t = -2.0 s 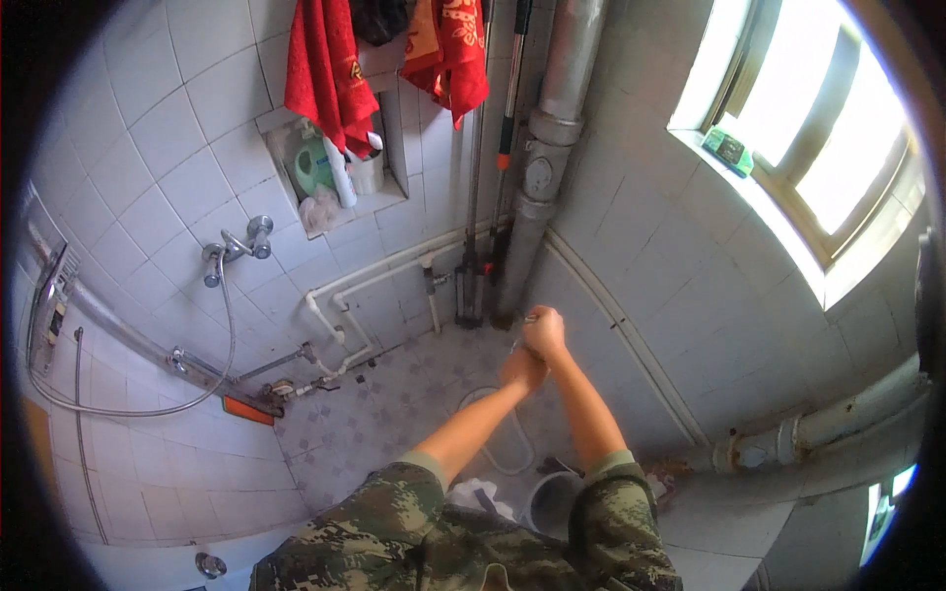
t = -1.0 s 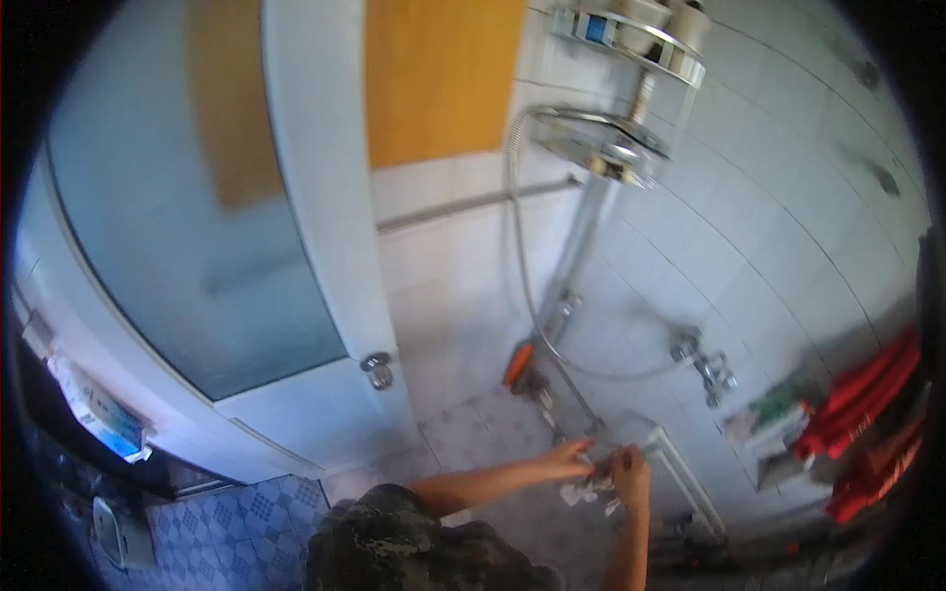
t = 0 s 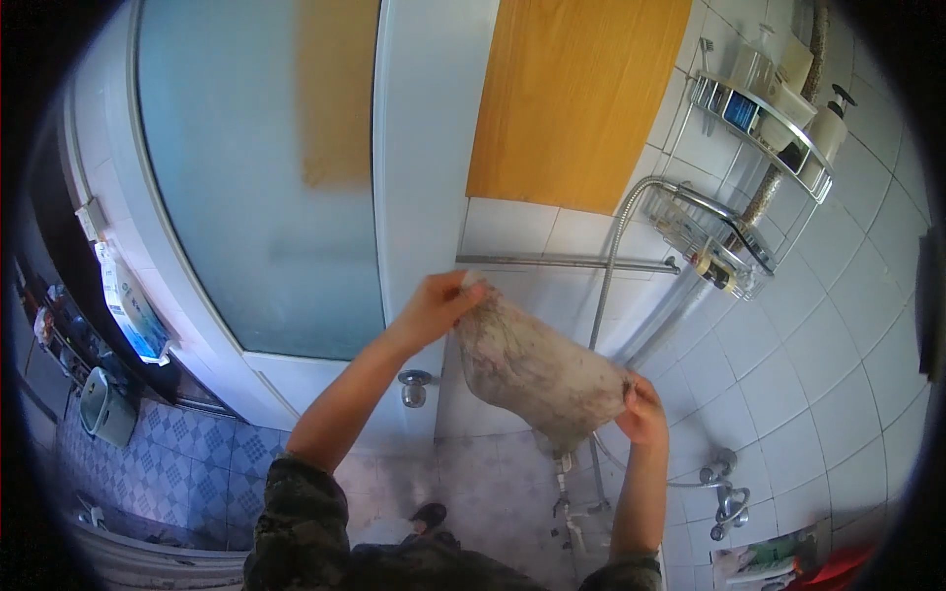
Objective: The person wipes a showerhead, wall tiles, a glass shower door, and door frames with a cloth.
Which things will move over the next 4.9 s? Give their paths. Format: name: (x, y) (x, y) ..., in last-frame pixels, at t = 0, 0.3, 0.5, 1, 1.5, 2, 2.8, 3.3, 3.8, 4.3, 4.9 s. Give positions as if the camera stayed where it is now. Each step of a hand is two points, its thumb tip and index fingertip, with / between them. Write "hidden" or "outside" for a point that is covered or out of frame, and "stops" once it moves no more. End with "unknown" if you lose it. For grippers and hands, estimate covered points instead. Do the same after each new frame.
stained grey cleaning cloth: (540, 377) (519, 349) (477, 290) (353, 223) (322, 199) (272, 243) (319, 240) (290, 249) (252, 63) (295, 292) (311, 225)
left hand: (486, 288)/(493, 297) (436, 289)/(425, 290) (354, 283)/(343, 256) (266, 299)/(222, 268) (276, 302)/(229, 270) (281, 301)/(235, 270) (284, 302)/(240, 270) (282, 306)/(239, 272) (292, 305)/(246, 268) (287, 321)/(246, 286) (281, 326)/(237, 290)
right hand: (627, 399)/(604, 370) (572, 371)/(568, 303) (450, 287)/(471, 218) (302, 215)/(323, 177) (286, 182)/(317, 150) (247, 233)/(263, 199) (315, 203)/(339, 182) (284, 239)/(288, 209) outside (272, 291)/(257, 276) (304, 180)/(329, 153)

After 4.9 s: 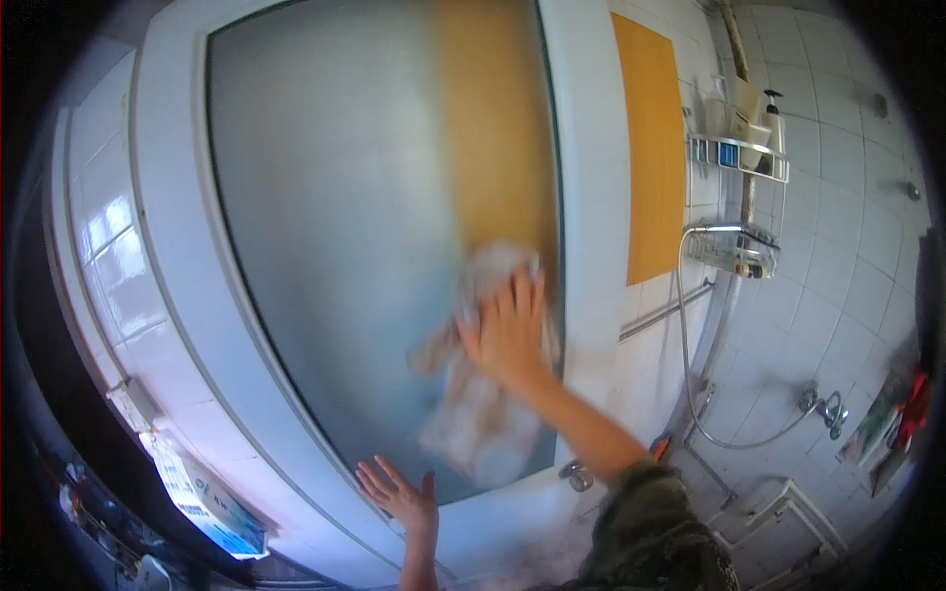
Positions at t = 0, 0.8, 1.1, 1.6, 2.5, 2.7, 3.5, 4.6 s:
stained grey cleaning cloth: (488, 362) (521, 379) (527, 375) (532, 361) (527, 364) (533, 370) (512, 374) (513, 381)
right hand: (461, 323)/(482, 290) (508, 361)/(515, 332) (517, 351)/(518, 326) (522, 348)/(521, 322) (509, 344)/(511, 319) (525, 345)/(523, 320) (499, 362)/(498, 324) (471, 364)/(470, 336)

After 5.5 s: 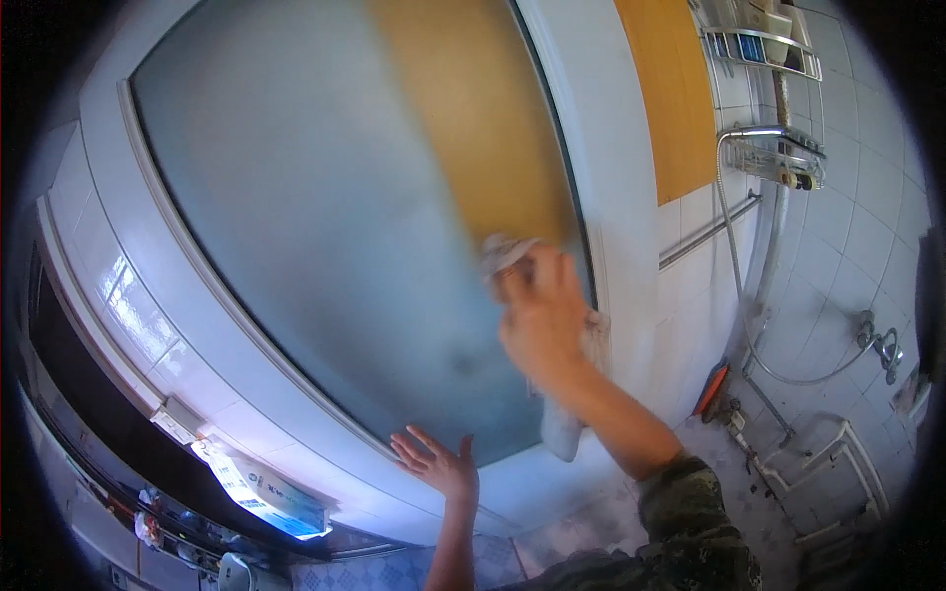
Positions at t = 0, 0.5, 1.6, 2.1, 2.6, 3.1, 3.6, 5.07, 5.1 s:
stained grey cleaning cloth: (540, 325) (474, 335) (469, 357) (505, 359) (496, 347) (502, 337) (549, 422) (416, 480) (416, 471)
right hand: (511, 306)/(502, 267) (449, 329)/(439, 303) (452, 336)/(426, 311) (483, 319)/(464, 294) (478, 314)/(453, 297) (480, 304)/(453, 281) (543, 404)/(533, 380) (684, 232)/(683, 227) (683, 232)/(682, 226)

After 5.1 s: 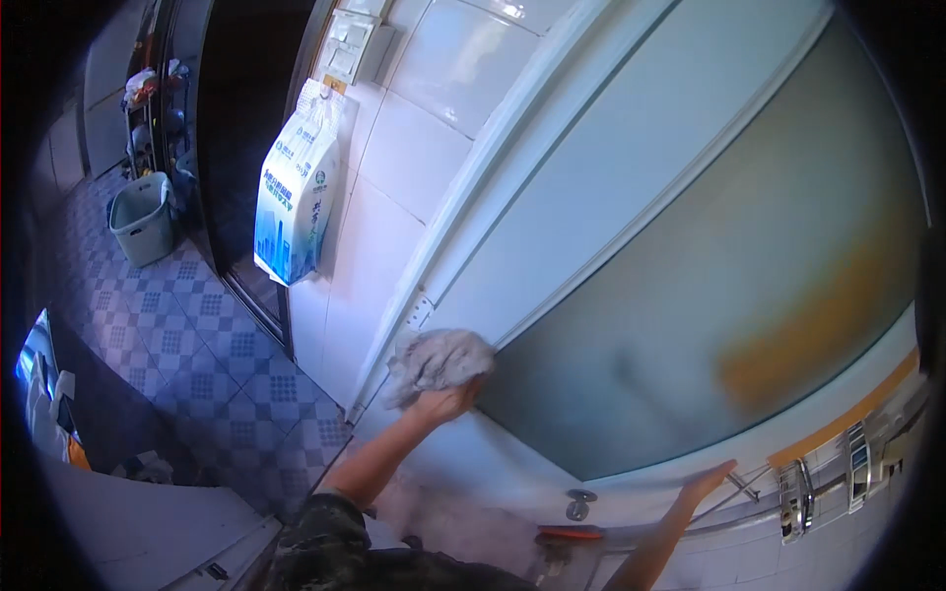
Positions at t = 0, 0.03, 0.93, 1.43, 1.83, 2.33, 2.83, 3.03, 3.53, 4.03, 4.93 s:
stained grey cleaning cloth: (438, 365) (444, 358) (483, 261) (469, 298) (663, 28) (544, 174) (660, 1) hidden hidden (910, 229) (772, 469)
left hand: (482, 376)/(487, 355) (481, 377)/(488, 355) (559, 269)/(550, 240) (520, 320)/(520, 303) (766, 66)/(751, 36) (593, 213)/(606, 169) (714, 27)/(706, 6) unknown
right hand: (735, 464)/(728, 458) (735, 464)/(730, 458) (736, 481)/(730, 472) (737, 474)/(731, 468) (713, 477)/(706, 471) (709, 469)/(709, 462) (705, 474)/(706, 465) (700, 469)/(699, 464) (689, 474)/(694, 469) (690, 479)/(694, 477) (700, 489)/(684, 471)

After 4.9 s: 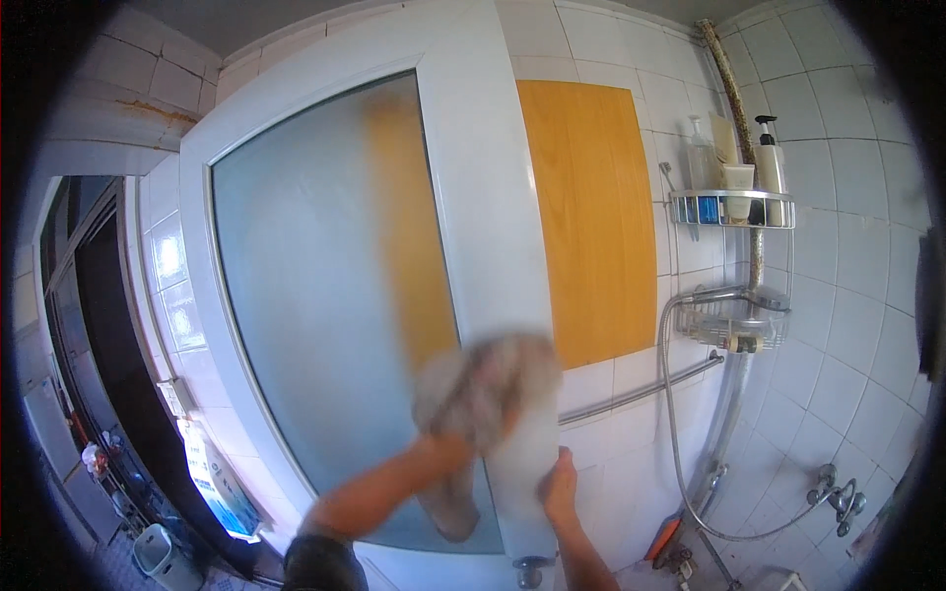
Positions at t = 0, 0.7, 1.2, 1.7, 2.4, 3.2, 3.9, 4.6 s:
stained grey cleaning cloth: (476, 406) (509, 429) (509, 364) (506, 351) (498, 351) (467, 278) (476, 560) (420, 580)
left hand: (524, 378)/(525, 344) (519, 433)/(516, 389) (521, 374)/(525, 336) (515, 359)/(503, 314) (512, 318)/(509, 281) (496, 234)/(491, 219) (495, 566)/(490, 563) (414, 575)/(416, 557)
right hand: (562, 452)/(546, 453) (545, 451)/(536, 444) (554, 440)/(538, 442) (554, 434)/(539, 434) (548, 432)/(533, 432) (553, 432)/(535, 433) (570, 448)/(561, 440) (430, 577)/(436, 570)

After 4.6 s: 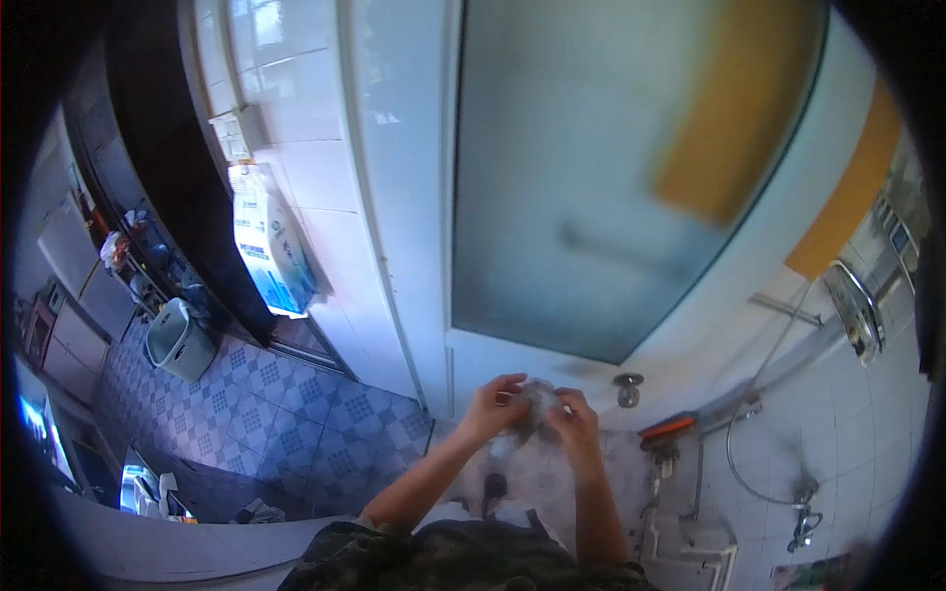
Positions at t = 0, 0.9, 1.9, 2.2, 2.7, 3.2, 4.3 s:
stained grey cleaning cloth: (529, 411) (440, 229) (424, 49) (428, 300) (420, 146) (421, 265) (411, 298)
left hand: (524, 403)/(526, 378) (369, 229)/(367, 200) (393, 211)/(409, 188) (390, 211)/(406, 185) (376, 217)/(392, 199) (380, 210)/(390, 180) (391, 198)/(399, 162)
right hand: (548, 412)/(552, 402) (417, 220)/(425, 219) (438, 8)/outside (431, 282)/(431, 272) (407, 114)/(402, 84) (402, 229)/(417, 216) (424, 275)/(441, 268)

